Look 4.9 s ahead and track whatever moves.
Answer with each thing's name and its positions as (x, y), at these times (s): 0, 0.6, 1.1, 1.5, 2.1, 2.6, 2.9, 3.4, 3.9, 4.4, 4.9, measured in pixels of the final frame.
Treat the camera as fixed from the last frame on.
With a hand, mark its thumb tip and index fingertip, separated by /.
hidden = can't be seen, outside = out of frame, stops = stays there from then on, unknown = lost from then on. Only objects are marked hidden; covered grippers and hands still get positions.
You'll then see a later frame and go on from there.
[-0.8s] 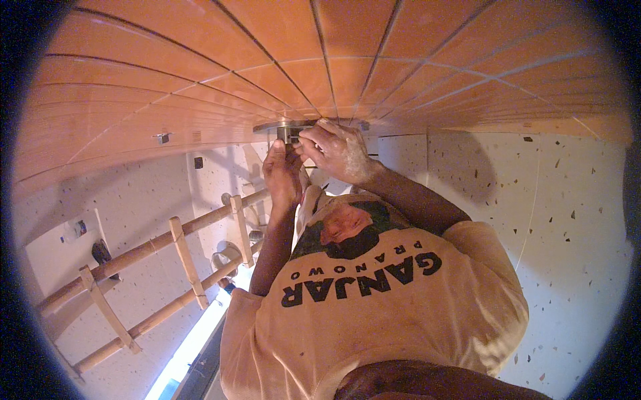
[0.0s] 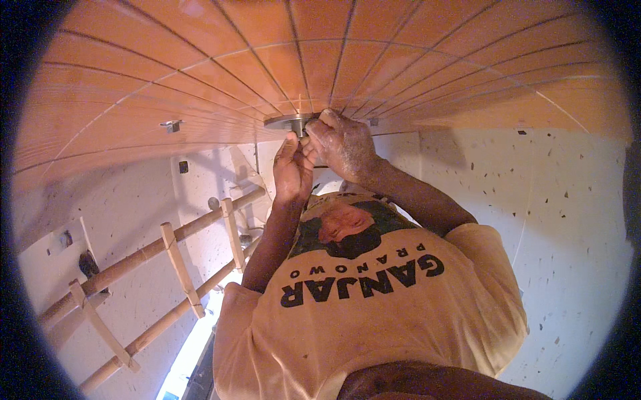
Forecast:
left hand: (291, 134)/(304, 129) (299, 130)/(314, 130) (307, 134)/(316, 134) (308, 132)/(321, 136) (311, 132)/(322, 135) (310, 134)/(320, 136) (310, 135)/(319, 135) (313, 133)/(323, 134) stops
right hand: (317, 139)/(319, 134) (319, 131)/(322, 127) (313, 139)/(319, 132) (316, 135)/(315, 131) (314, 131)/(314, 127) (314, 133)/(317, 131) (312, 133)/(311, 127) (318, 138)/(307, 123) (316, 121)/(317, 124) (316, 132)/(311, 119) (326, 139)/(310, 126)

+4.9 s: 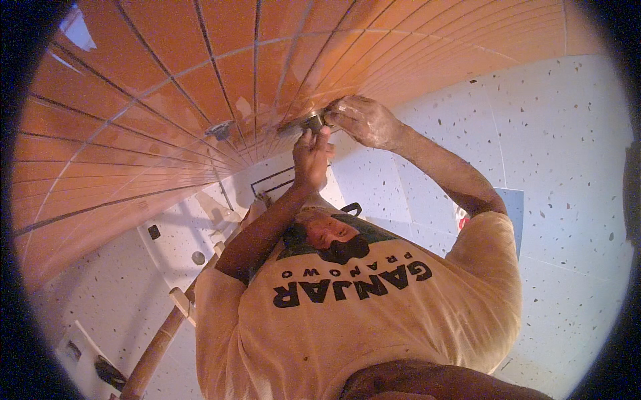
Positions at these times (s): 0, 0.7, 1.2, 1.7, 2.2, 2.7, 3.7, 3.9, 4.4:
right hand: (345, 127)/(331, 118) (335, 120)/(340, 117) (328, 118)/(335, 119) (342, 119)/(333, 109) (346, 124)/(338, 117) (355, 120)/(333, 115) (334, 129)/(318, 121) stops

